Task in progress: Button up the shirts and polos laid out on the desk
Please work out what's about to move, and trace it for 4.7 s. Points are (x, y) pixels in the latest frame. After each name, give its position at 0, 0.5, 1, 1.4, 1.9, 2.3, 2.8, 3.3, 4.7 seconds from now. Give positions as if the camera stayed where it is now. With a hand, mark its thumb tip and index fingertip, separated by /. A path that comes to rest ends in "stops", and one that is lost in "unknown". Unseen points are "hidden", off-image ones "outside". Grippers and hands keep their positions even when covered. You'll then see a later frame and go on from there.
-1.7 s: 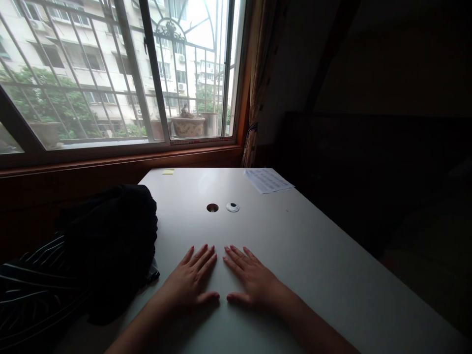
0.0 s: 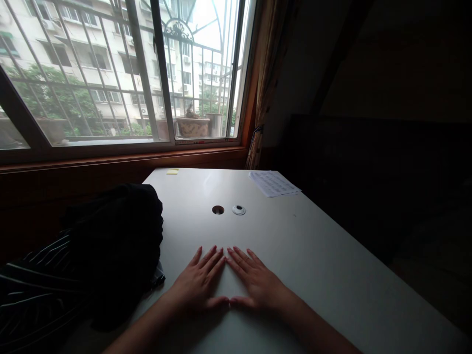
black polo shirt: (120, 248) (120, 248) (120, 248) (120, 248) (128, 262) (181, 256) (220, 253) (234, 269) (252, 266)

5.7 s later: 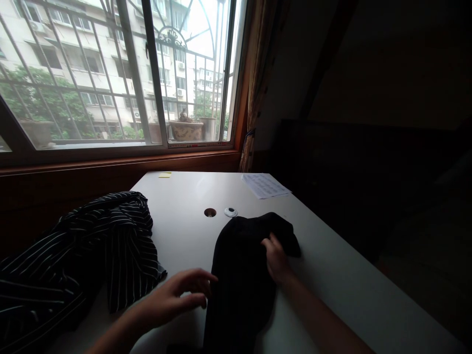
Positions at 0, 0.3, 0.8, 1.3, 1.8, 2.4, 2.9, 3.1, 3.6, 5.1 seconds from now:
black polo shirt: (243, 275) (241, 270) (231, 254) (235, 243) (219, 265) (223, 260) (253, 269) (259, 270) (259, 268) (237, 287)
left hand: (206, 295)/(217, 282) (187, 249)/(193, 245) (191, 248)/(196, 240) (172, 195)/(168, 194) (204, 231)/(209, 221) (205, 297)/(211, 261) (218, 339)/(234, 312) outside/(242, 321) (232, 293)/(242, 289) (183, 232)/(183, 217)
right hand: (263, 239)/(259, 234) (248, 201)/(243, 196) (250, 204)/(239, 177) (298, 205)/(289, 187) (278, 213)/(278, 208) (248, 268)/(241, 270) (301, 253)/(297, 250) (305, 249)/(301, 248) (290, 279)/(284, 251) (279, 233)/(282, 222)

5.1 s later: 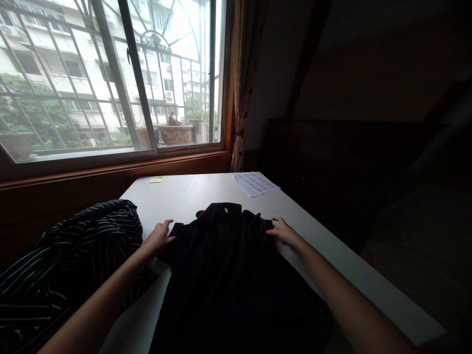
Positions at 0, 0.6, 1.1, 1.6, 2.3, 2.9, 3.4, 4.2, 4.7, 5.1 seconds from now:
black polo shirt: (229, 285) (231, 287) (231, 286) (232, 303) (230, 293) (229, 290) (227, 289) (227, 289) stops
left hand: (175, 237)/(174, 222) (153, 243)/(159, 234) (193, 309)/(202, 287) unknown
right hand: (267, 230)/(270, 219) (308, 236)/(301, 226) (264, 289)/(257, 275) (285, 325)/(276, 321) (259, 221)/(260, 223) (244, 228)/(238, 222) (235, 222)/(231, 216) (237, 217)/(236, 208) (237, 214)/(233, 210) (232, 232)/(226, 224)

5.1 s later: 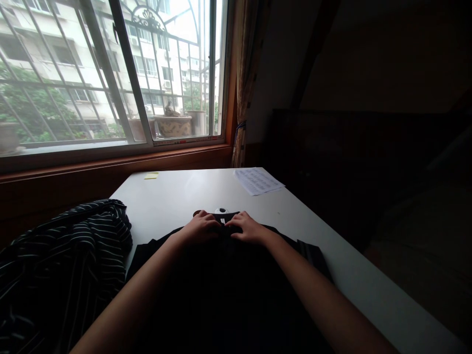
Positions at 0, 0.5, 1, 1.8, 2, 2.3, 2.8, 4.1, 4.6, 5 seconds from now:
black polo shirt: (226, 301) (225, 303) (225, 304) (224, 308) (227, 309) (227, 313) (228, 314) (227, 310) (222, 293) (225, 302)
left hand: (217, 235)/(222, 228) (218, 233)/(218, 228) (217, 230)/(220, 224) (158, 252)/(159, 234) (148, 261)/(150, 243) (135, 261)/(141, 251) (170, 251)/(179, 243) (193, 237)/(196, 230) (190, 228)/(192, 220) (193, 237)/(195, 225)
right hand: (233, 237)/(226, 228) (237, 230)/(235, 228) (229, 234)/(227, 229) (278, 236)/(275, 232) (296, 247)/(300, 244) (308, 250)/(314, 251) (299, 240)/(294, 237) (246, 229)/(246, 219) (239, 220)/(240, 211) (243, 232)/(244, 220)

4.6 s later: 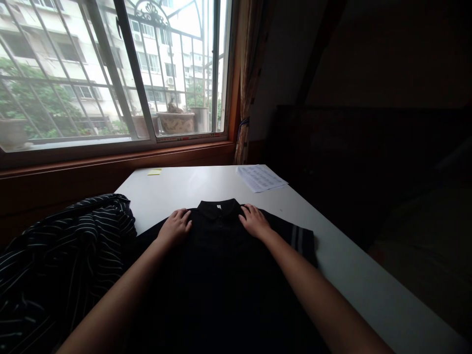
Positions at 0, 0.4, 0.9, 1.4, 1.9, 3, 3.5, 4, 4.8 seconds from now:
black polo shirt: (223, 285) (225, 294) (225, 294) (225, 294) (227, 297) (219, 261) (220, 264) (219, 267) (223, 276)
left hand: (192, 222)/(194, 215) (195, 232)/(197, 220) (206, 324)/(219, 293) (191, 340)/(210, 310) (181, 277)/(191, 258) (181, 222)/(183, 211) (155, 318)/(159, 288) (140, 349)/(158, 312) unknown
right hand: (241, 216)/(242, 207) (245, 228)/(246, 216) (275, 288)/(268, 260) (304, 280)/(304, 257) (291, 262)/(290, 244) (266, 221)/(265, 211) (313, 308)/(292, 273) (321, 280)/(317, 272) (332, 328)/(318, 317)

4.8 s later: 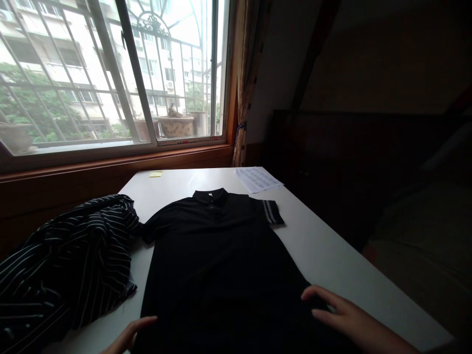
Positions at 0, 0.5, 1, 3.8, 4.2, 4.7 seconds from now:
black polo shirt: (220, 265) (219, 271) (218, 282) stops

